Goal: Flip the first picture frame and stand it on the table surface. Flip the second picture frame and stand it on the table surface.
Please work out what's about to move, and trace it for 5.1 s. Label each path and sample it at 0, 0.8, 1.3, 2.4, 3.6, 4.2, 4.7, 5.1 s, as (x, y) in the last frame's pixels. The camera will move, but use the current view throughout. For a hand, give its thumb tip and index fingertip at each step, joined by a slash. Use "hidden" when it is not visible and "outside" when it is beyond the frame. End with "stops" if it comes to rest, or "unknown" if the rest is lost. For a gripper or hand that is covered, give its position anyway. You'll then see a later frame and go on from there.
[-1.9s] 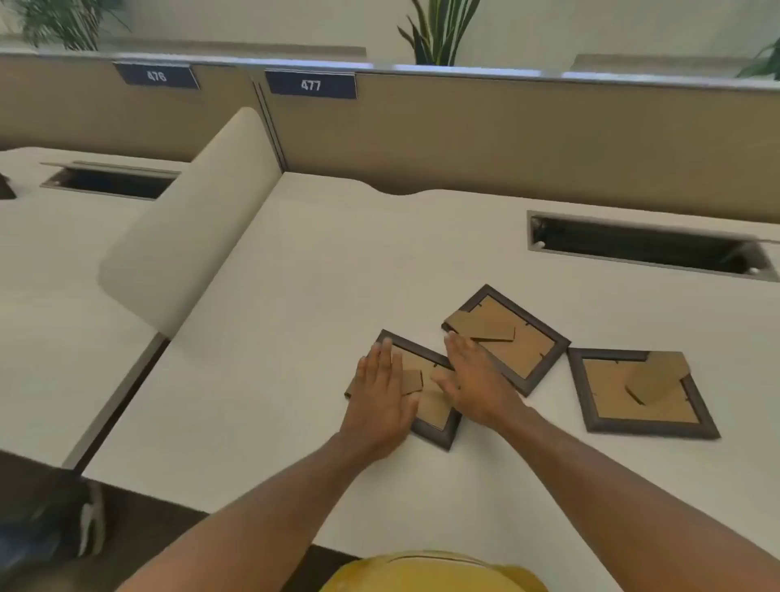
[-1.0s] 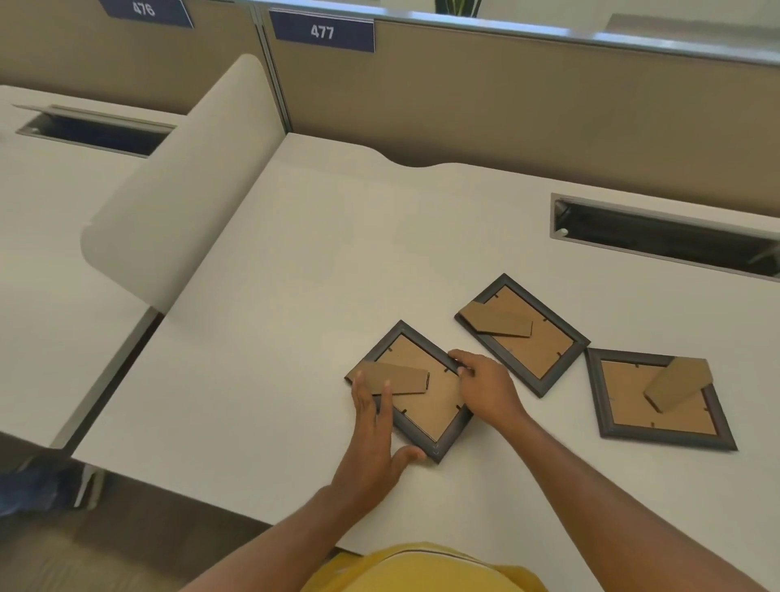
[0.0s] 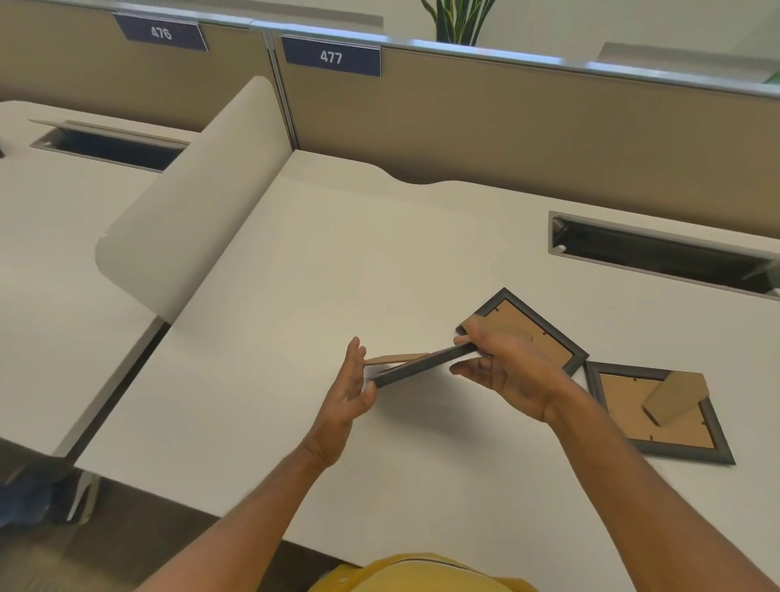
brown picture frame with donut print: (420, 364) (400, 337) stops
brown picture frame with birthday print: (524, 336) (524, 336) (524, 336) (523, 346) (558, 349) (549, 334) stops
left hand: (380, 387)/(359, 341) (378, 316)/(389, 315) (368, 348)/(353, 326) (515, 383)/(495, 342) (507, 328)/(527, 335) (496, 301)/(522, 323) (569, 433)/(572, 425) (624, 436)/(593, 405)
right hand: (465, 327)/(452, 342) (449, 317)/(435, 314) (492, 330)/(488, 322) (563, 363)/(558, 353) (616, 341)/(601, 330) (613, 312)/(607, 296) (696, 426)/(690, 411) (730, 470)/(714, 446)

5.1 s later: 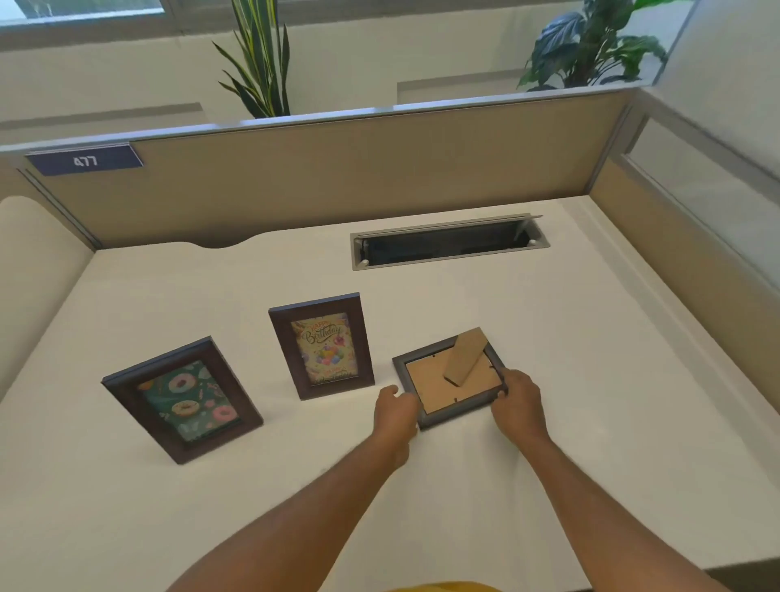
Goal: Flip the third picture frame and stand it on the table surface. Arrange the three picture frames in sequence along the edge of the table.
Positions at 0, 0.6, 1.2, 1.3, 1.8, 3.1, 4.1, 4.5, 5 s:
brown picture frame with donut print: (186, 399) (186, 399) (186, 399) (186, 399) (186, 399) (186, 399) (182, 306) (183, 257) (182, 253)
black picture frame with colorful print: (451, 378) (448, 380) (461, 356) (462, 351) (451, 336) (472, 334) stops
left hand: (415, 409)/(399, 390) (455, 392)/(452, 394) (421, 338)/(433, 345) (425, 328)/(441, 328) (411, 313)/(433, 318) (173, 442)/(145, 427) (165, 317)/(163, 298) (165, 270)/(167, 252) (166, 262)/(167, 249)
right hand: (508, 400)/(496, 384) (492, 405)/(475, 371) (480, 367)/(473, 353) (480, 359)/(473, 347) (473, 342)/(474, 324) (248, 393)/(249, 371) (215, 292)/(213, 285) (210, 245)/(211, 240) (207, 240)/(210, 235)

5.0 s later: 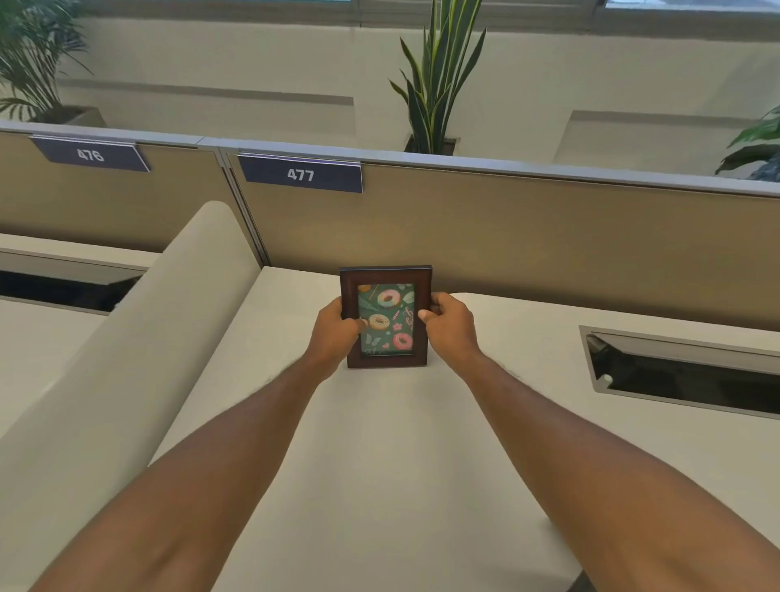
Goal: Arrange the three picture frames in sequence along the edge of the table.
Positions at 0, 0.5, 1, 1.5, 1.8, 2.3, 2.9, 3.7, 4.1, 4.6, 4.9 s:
brown picture frame with birthday print: (583, 583) (583, 583) (583, 583) (583, 583) (640, 578) (583, 484) (497, 330) (476, 315) (463, 314) (450, 312) (447, 312)
left hand: (365, 325)/(366, 306) (360, 349)/(321, 321) (461, 484)/(427, 421) outside/(563, 530) outside/(603, 543) (555, 501)/(558, 464) (469, 344)/(474, 315) (461, 363)/(430, 319) (438, 367)/(419, 322) (425, 371)/(405, 328) (490, 406)/(466, 364)
right hand: (424, 311)/(424, 300) (422, 324)/(431, 305) (499, 473)/(508, 423) outside outside/(732, 559) (651, 487)/(642, 463) (540, 322)/(535, 310) (510, 302)/(507, 296) (495, 300)/(494, 295) (485, 307)/(493, 291) (523, 362)/(534, 339)

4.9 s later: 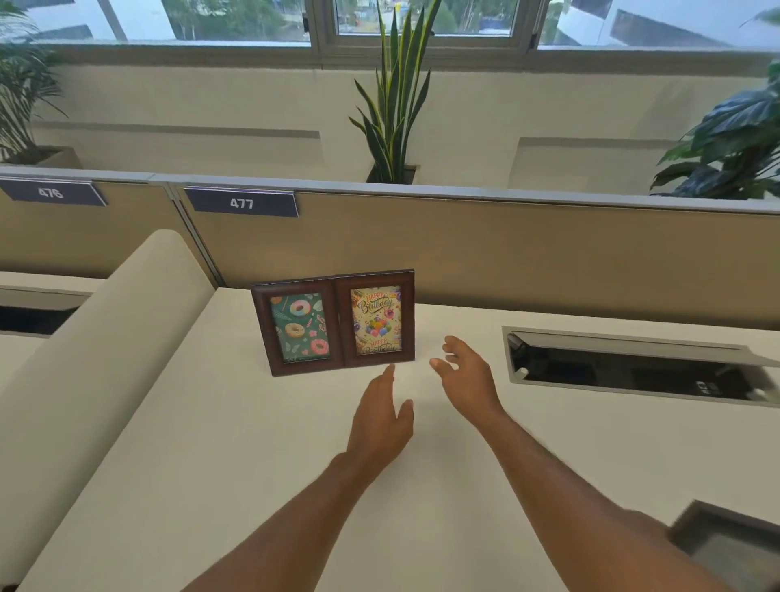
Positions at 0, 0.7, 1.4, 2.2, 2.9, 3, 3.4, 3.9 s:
black picture frame with colorful print: (734, 559) (734, 559) (712, 564) (544, 409) (471, 317) (470, 315) (460, 312) (450, 312)
left hand: (408, 398)/(389, 363) (611, 544)/(574, 478) (717, 568)/(694, 523) (534, 409)/(521, 380) (454, 318)/(447, 299) (452, 316)/(444, 298) (469, 347)/(434, 322) (458, 355)/(420, 334)
right hand: (434, 357)/(447, 337) (646, 561)/(638, 523) outside (606, 403)/(600, 390) (507, 301)/(504, 298) (504, 299)/(501, 295) (493, 295)/(491, 290) (482, 295)/(483, 289)

